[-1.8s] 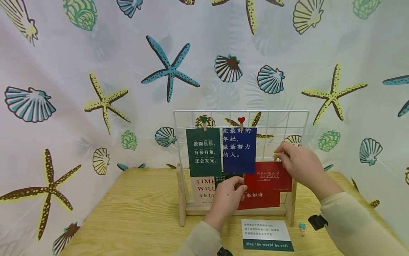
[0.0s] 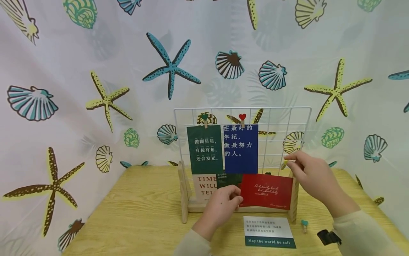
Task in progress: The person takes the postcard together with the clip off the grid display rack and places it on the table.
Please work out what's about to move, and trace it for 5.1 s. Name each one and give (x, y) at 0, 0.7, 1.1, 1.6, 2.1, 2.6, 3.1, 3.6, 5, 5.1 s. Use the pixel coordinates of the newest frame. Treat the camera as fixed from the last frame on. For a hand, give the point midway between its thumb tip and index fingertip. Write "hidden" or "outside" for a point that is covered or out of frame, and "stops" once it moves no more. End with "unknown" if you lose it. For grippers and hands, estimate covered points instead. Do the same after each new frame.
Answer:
red postcard with English cursive script: (266, 191) (256, 199) (250, 199) (241, 205) (230, 210) (225, 212) (222, 214) (220, 216) (218, 227) (218, 228)
wooden clip with yellow heart: (284, 164) (285, 176) (289, 183) (298, 193) (304, 199) (308, 205) (309, 209) (310, 214) (310, 223) (310, 224)
left hand: (228, 190) (219, 198) (215, 200) (207, 204) (198, 209) (194, 211) (190, 214) (188, 215) (187, 221) (186, 221)
right hand: (267, 158) (267, 170) (270, 176) (277, 183) (283, 189) (286, 194) (288, 199) (289, 203) (288, 210) (288, 210)

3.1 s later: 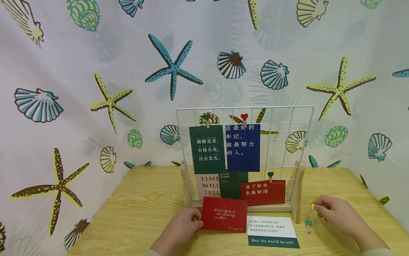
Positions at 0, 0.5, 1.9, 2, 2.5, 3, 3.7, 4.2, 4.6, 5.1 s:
red postcard with English cursive script: (224, 214) (223, 216) (221, 227) (221, 228) stops
wooden clip with yellow heart: (313, 209) (313, 213) (313, 223) (313, 223) (316, 225) stops
left hand: (193, 213) (191, 215) (190, 221) (189, 220) (189, 220) (189, 221) (194, 216) (197, 213) (199, 210) (203, 205)
right hand: (291, 198) (292, 202) (291, 210) (291, 210) (295, 213) (292, 209) (288, 202) (282, 198) (278, 195) (276, 191)

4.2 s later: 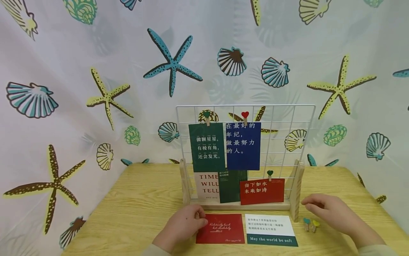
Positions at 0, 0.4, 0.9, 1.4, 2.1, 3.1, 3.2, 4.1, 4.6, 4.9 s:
left hand: (196, 211) (198, 208) (202, 203) (205, 201) (210, 199) (220, 196) (221, 195) (227, 191) stops
right hand: (281, 197) (277, 193) (275, 189) (271, 187) (269, 183) (263, 179) (262, 178) (259, 172) (256, 169) (255, 168)

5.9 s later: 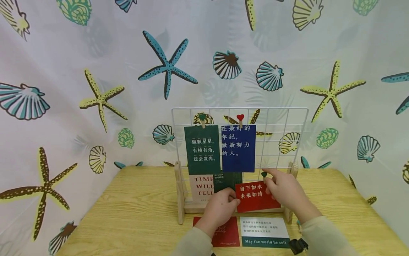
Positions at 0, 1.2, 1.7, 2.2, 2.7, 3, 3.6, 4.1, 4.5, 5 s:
red postcard with white Chinese text: (258, 196) (256, 195) (257, 195) (257, 196) (256, 196) (255, 197) (255, 203) (256, 208) (256, 214) (256, 215)
wooden clip with green heart: (265, 176) (265, 179) (266, 179) (267, 179) (267, 180) (268, 182) (273, 188) (276, 193) (284, 195) (293, 199)
left hand: (224, 192) (224, 189) (224, 189) (224, 189) (223, 189) (222, 191) (221, 195) (221, 198) (221, 201) (220, 207)
right hand: (246, 169) (249, 172) (249, 172) (249, 171) (249, 172) (250, 173) (255, 177) (257, 181) (263, 181) (272, 187)

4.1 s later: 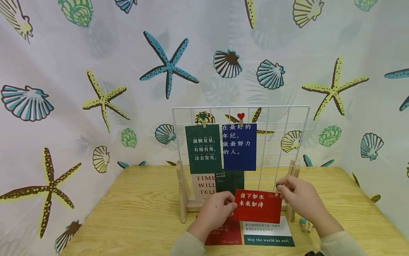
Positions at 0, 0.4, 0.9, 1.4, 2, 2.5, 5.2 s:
red postcard with white Chinese text: (258, 206) (258, 212) (258, 213) (263, 218) (267, 230) (268, 239) (272, 251)
wooden clip with green heart: (277, 191) (286, 194) (295, 198) (306, 204) (314, 214) (319, 220) (322, 227)
left hand: (222, 197) (222, 200) (222, 205) (224, 210) (227, 218) (228, 226) (232, 239)
right hand: (259, 180) (265, 180) (274, 186) (283, 192) (290, 200) (295, 205) (296, 209)

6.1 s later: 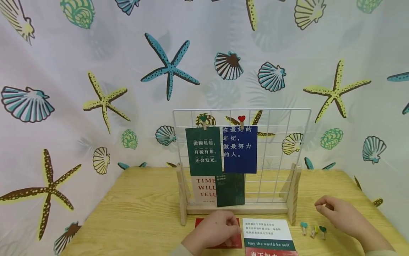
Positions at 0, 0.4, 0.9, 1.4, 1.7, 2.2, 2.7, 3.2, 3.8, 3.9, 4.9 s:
left hand: (226, 220) (223, 211) (222, 203) (220, 195) (218, 190) (216, 182) (213, 175) (213, 168) (210, 161) (210, 159) (213, 157)
right hand: (293, 198) (290, 191) (282, 186) (277, 184) (274, 177) (264, 168) (257, 161) (252, 150) (242, 137) (240, 133) (229, 118)

